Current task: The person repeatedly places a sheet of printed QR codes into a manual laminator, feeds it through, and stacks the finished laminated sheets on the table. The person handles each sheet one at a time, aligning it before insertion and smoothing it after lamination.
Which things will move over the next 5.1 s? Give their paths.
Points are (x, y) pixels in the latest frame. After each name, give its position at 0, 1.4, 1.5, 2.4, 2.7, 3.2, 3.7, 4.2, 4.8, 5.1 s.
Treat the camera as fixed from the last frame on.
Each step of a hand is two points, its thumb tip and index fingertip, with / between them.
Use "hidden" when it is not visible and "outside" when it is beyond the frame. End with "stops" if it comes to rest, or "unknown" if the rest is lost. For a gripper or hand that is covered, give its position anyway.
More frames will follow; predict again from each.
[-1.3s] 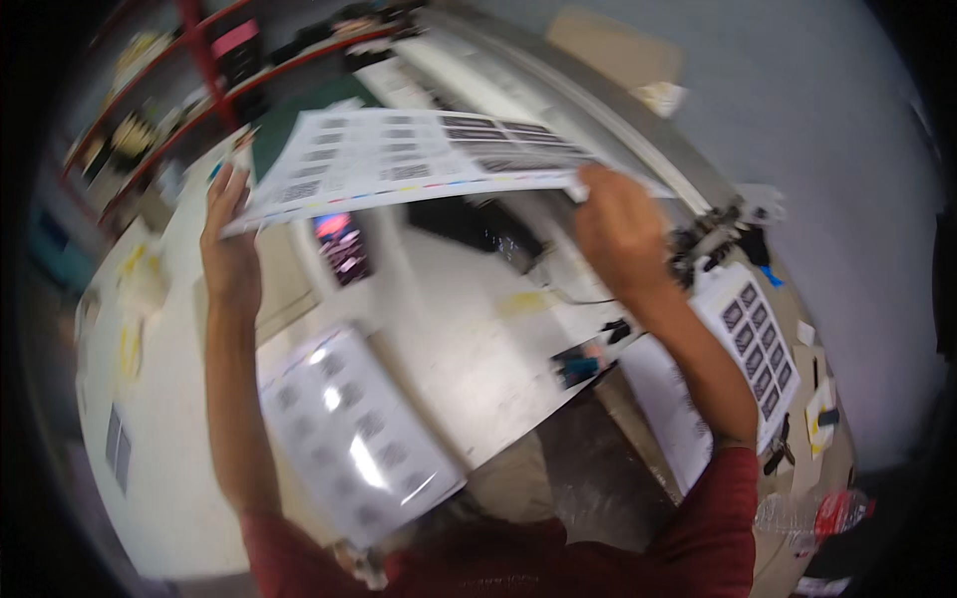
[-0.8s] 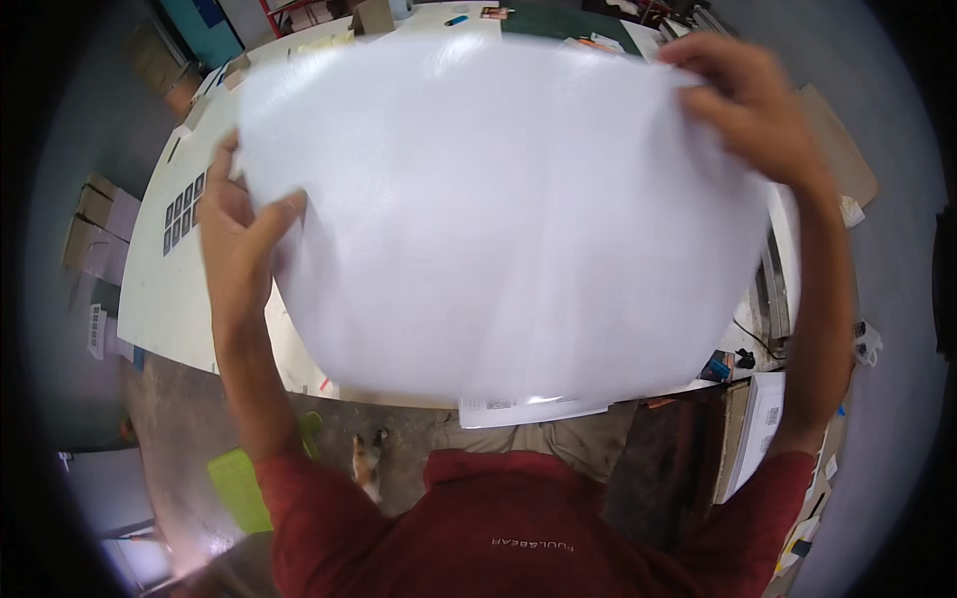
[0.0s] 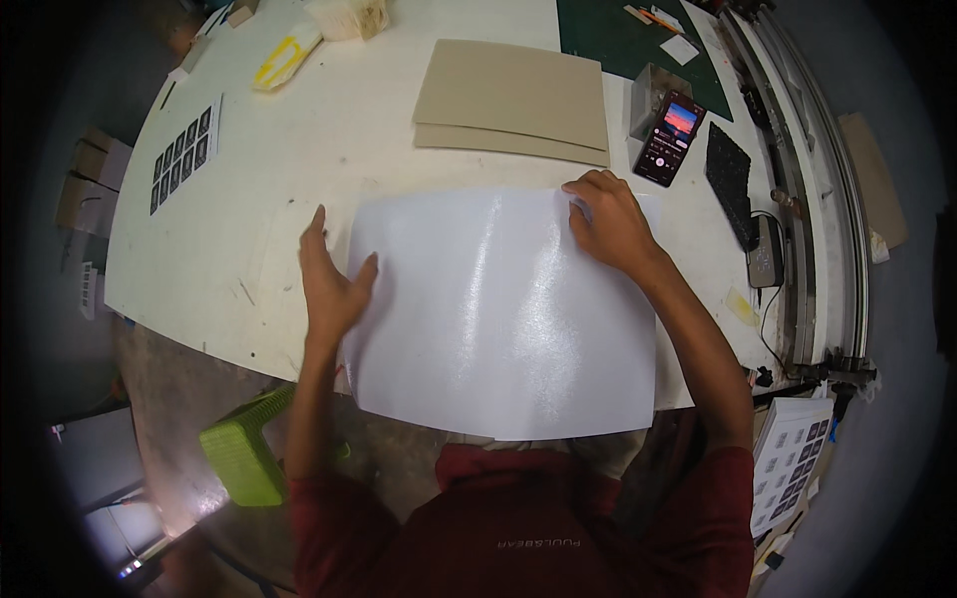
printed QR code sheet: (501, 311) (496, 315) (499, 316) (494, 321) (496, 322) (496, 322) (494, 321) (480, 338) (578, 321) (573, 306)
tan cardboard sheet: (511, 93) (656, 227) (627, 274) (581, 320) (579, 321) (578, 322) (575, 325) (580, 322) hidden hidden
left hand: (359, 256)/(324, 212) (510, 368)/(520, 346) (488, 373)/(494, 351) (514, 403)/(501, 357) (512, 405)/(511, 357) (514, 402)/(509, 358) (511, 410)/(505, 359) (454, 416)/(372, 401) (566, 386)/(514, 300) (566, 391)/(512, 304)
right hand: (580, 210)/(570, 191) (748, 245)/(746, 220) (717, 291)/(712, 268) (667, 324)/(668, 304) (665, 324)/(663, 303) (660, 321)/(658, 303) (583, 367)/(589, 335) (594, 357)/(593, 329) (505, 305)/(495, 243) (539, 411)/(535, 346)

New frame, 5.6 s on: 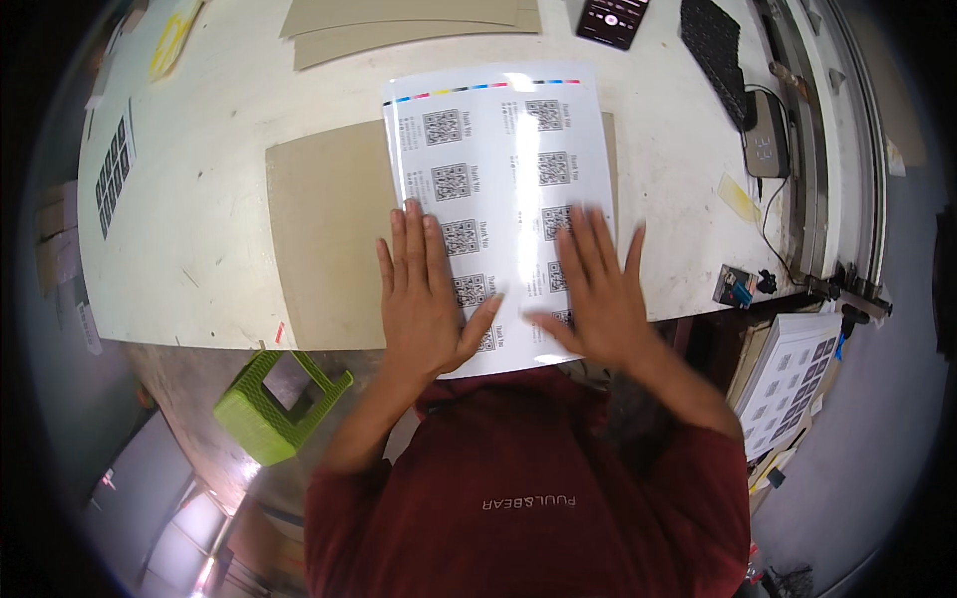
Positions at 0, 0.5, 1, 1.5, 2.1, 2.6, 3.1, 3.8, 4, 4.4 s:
printed QR code sheet: (505, 221) (533, 225) stops
printed QR code sheet: (787, 386) (787, 386) (777, 388) (787, 390) (791, 387) (764, 379) (747, 371) (896, 439) (924, 361) (930, 249)
left hand: (495, 296)/(428, 220) (472, 286)/(424, 215) (456, 277)/(413, 215) (462, 283)/(413, 216) unknown
right hand: (531, 315)/(562, 228) (695, 291)/(740, 261) (827, 294)/(829, 298) (819, 288)/(816, 306) (827, 275)/(822, 299) (818, 390)/(810, 412) (770, 438)/(766, 452) (843, 495)/(845, 492) (889, 438)/(889, 445) (919, 312)/(919, 319)

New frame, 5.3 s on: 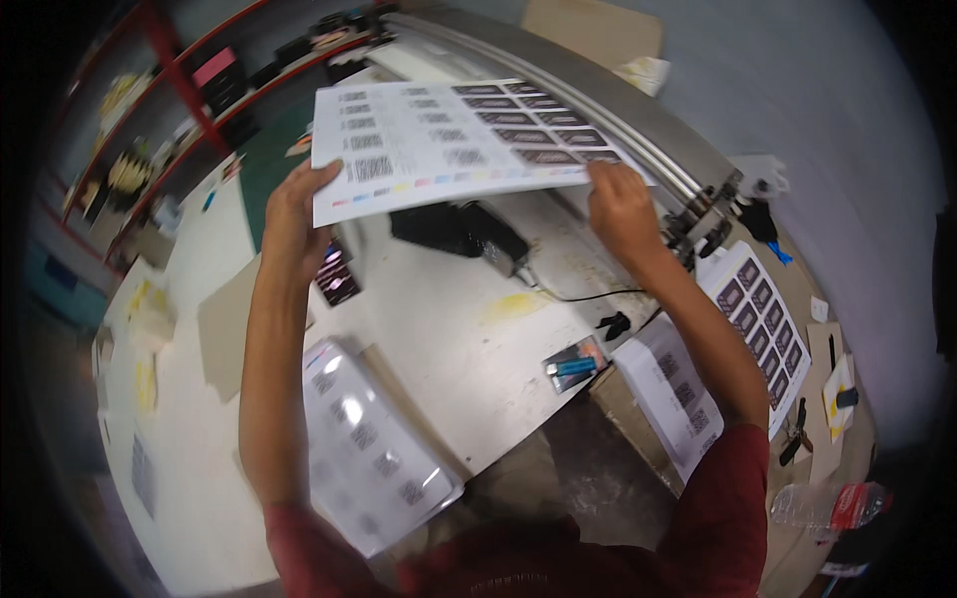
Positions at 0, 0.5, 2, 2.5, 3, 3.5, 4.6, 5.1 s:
printed QR code sheet: (456, 135) (207, 372) (323, 465) (327, 469) (317, 476) (324, 475) stops
tan cardboard sheet: (229, 326) hidden (241, 324) (270, 318) (313, 468) (319, 469) (307, 482) (325, 470)
left hand: (335, 164)/(345, 148) (133, 483)/(120, 449) (380, 508)/(355, 493) (363, 507)/(349, 487) (353, 527)/(325, 510) (363, 528)/(329, 508) (363, 526)/(338, 501) (341, 565)/(280, 586)
right hand: (598, 188)/(591, 164) (295, 185)/(243, 144) (280, 336)/(260, 306) (318, 254)/(328, 230) (426, 411)/(423, 395) (427, 413)/(426, 397) (396, 466)/(385, 451) (384, 490)/(366, 469)

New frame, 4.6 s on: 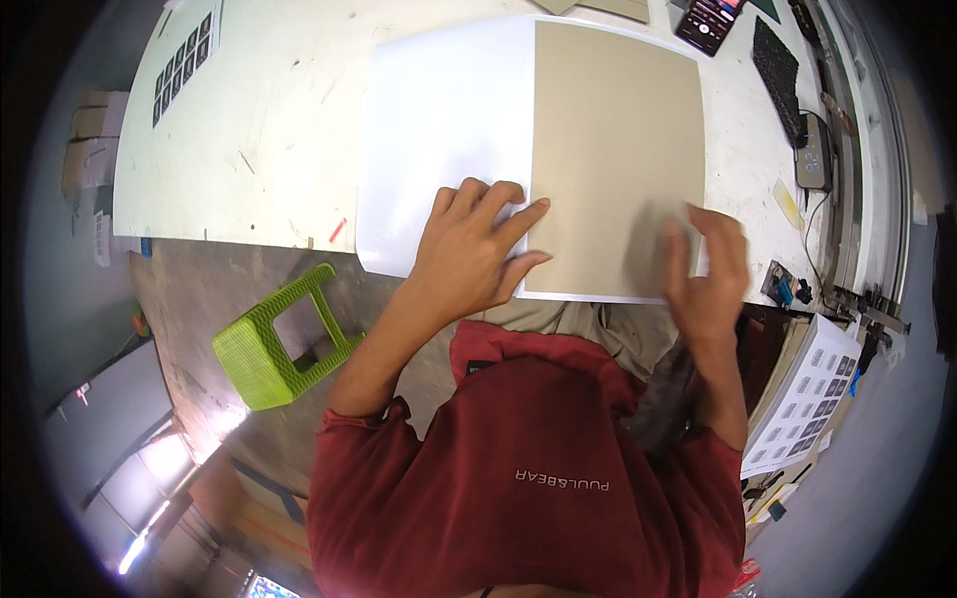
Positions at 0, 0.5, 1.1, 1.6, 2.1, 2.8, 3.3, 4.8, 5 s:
printed QR code sheet: (526, 155) (519, 155) (629, 157) (619, 152) (614, 158) (639, 141) stops
printed QR code sheet: (804, 395) (804, 395) (804, 395) (804, 395) (804, 395) (788, 404) (774, 406) (925, 229) (909, 186)
left hand: (541, 256)/(543, 204) (412, 276)/(313, 274) (603, 266)/(556, 149) (605, 273)/(544, 151) (593, 251)/(536, 149) (641, 295)/(628, 195) (703, 270)/(731, 193) (888, 195)/(876, 167) (888, 158)/(869, 140)
right hand: (679, 231)/(691, 210) (615, 237)/(622, 199) (611, 225)/(594, 156) (579, 286)/(570, 204) (612, 295)/(648, 224) (807, 430)/(805, 453) (787, 466)/(786, 485) (921, 296)/(911, 298) (925, 310)/(913, 316)

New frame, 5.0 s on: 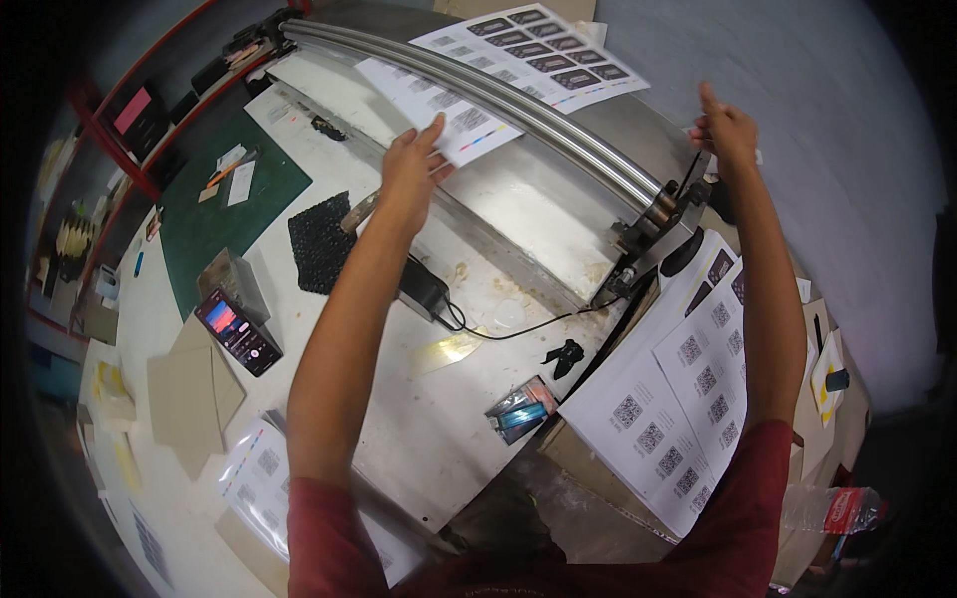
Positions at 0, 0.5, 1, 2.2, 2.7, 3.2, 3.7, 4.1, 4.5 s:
printed QR code sheet: (501, 78) (301, 176) (117, 534) (269, 557) (275, 556) (268, 569) (275, 568) stops
tan cardboard sheet: (187, 401) (187, 401) hidden (182, 409) (151, 380) (308, 462) (304, 519) stops
left hand: (444, 122)/(434, 131) (206, 230)/(223, 208) unknown
right hand: (699, 85)/(702, 111) (489, 197)/(478, 161) (86, 381)/(52, 287) (216, 432)/(197, 407) (159, 386)/(153, 351) (354, 464)/(346, 427) (374, 484)/(365, 454) stops

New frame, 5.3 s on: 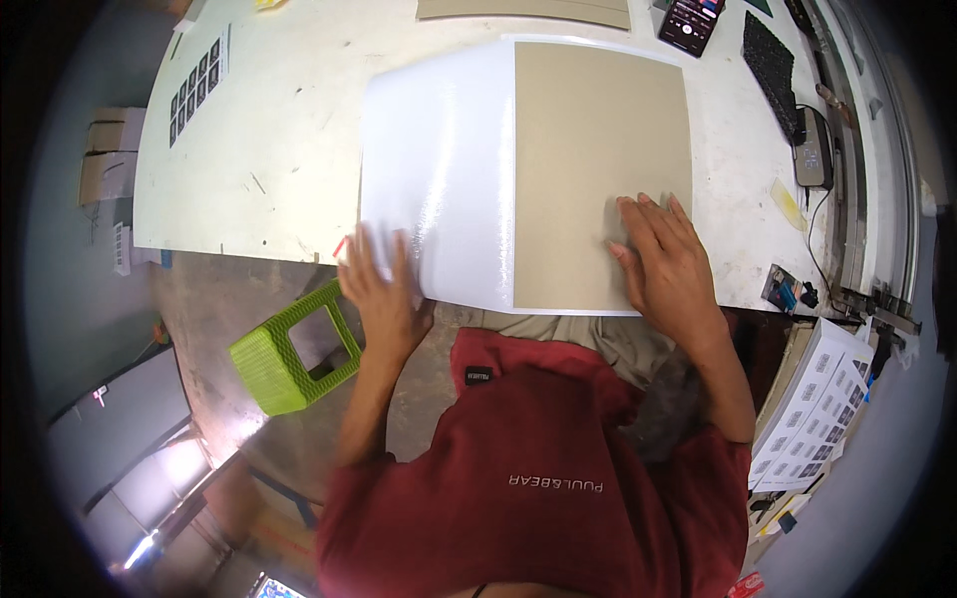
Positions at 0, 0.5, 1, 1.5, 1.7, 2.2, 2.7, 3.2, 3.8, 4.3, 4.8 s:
printed QR code sheet: (505, 176) (606, 181) (600, 172) (597, 170) (594, 164) (639, 177) stops
printed QR code sheet: (825, 411) (825, 411) (825, 411) (825, 411) (825, 411) (825, 411) (798, 434) (876, 460) hidden (899, 171) (881, 107)
left hand: (433, 297)/(400, 232) (596, 266)/(544, 161) (592, 275)/(543, 167) (577, 250)/(525, 163) unknown
right hand: (621, 246)/(625, 205) (732, 192)/(731, 145) (520, 89)/(527, 36) (602, 107)/(641, 50) (600, 293)/(639, 219) (819, 421)/(832, 429) (783, 489)/(778, 507) (830, 534)/(828, 535) (934, 333)/(935, 334) (938, 309)/(927, 319) (871, 223)/(887, 217)

